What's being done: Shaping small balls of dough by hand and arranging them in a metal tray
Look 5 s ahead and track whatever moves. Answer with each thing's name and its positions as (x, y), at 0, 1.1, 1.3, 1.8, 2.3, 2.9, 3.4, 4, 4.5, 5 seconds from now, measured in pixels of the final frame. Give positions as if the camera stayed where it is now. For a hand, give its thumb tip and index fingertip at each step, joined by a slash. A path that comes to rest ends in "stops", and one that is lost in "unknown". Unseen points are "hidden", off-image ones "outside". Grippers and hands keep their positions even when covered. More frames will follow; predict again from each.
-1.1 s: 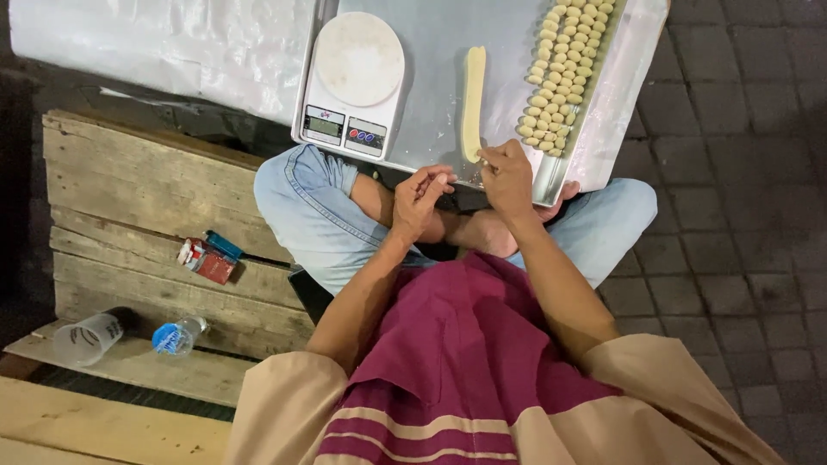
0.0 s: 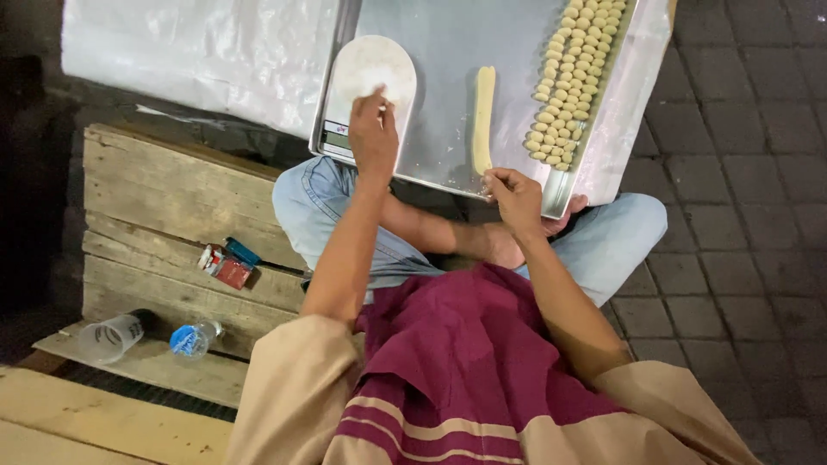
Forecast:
small piece of dough: (382, 108) (472, 175) (472, 175) (468, 172) (467, 174) (471, 177) (477, 188) (485, 204) hidden hidden
left hand: (389, 108)/(390, 96) (464, 174)/(469, 167) (469, 183)/(473, 164) (460, 176)/(463, 169) (467, 171)/(465, 169) (466, 178)/(464, 172) (485, 196)/(488, 202) (478, 194)/(487, 196) (490, 198)/(502, 178) (441, 174)/(473, 187)
right hand: (489, 177)/(488, 173) (475, 180)/(478, 170) (474, 177)/(475, 171) (473, 176)/(476, 170) (468, 177)/(474, 167) (474, 184)/(476, 176) (487, 205)/(489, 194) (488, 214)/(490, 201) (511, 225)/(522, 141) (463, 243)/(489, 153)

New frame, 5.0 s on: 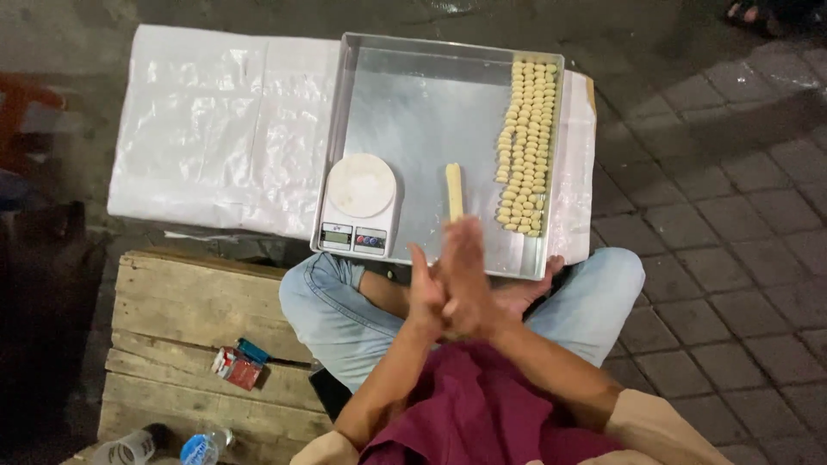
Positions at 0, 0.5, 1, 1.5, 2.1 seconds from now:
left hand: (418, 260)/(451, 268) (448, 288)/(442, 266) (437, 291)/(427, 237) (442, 249)/(452, 248) (439, 254)/(437, 236)
right hand: (436, 311)/(444, 236) (441, 280)/(442, 207) (426, 262)/(452, 203) (433, 253)/(444, 203) (452, 261)/(454, 246)

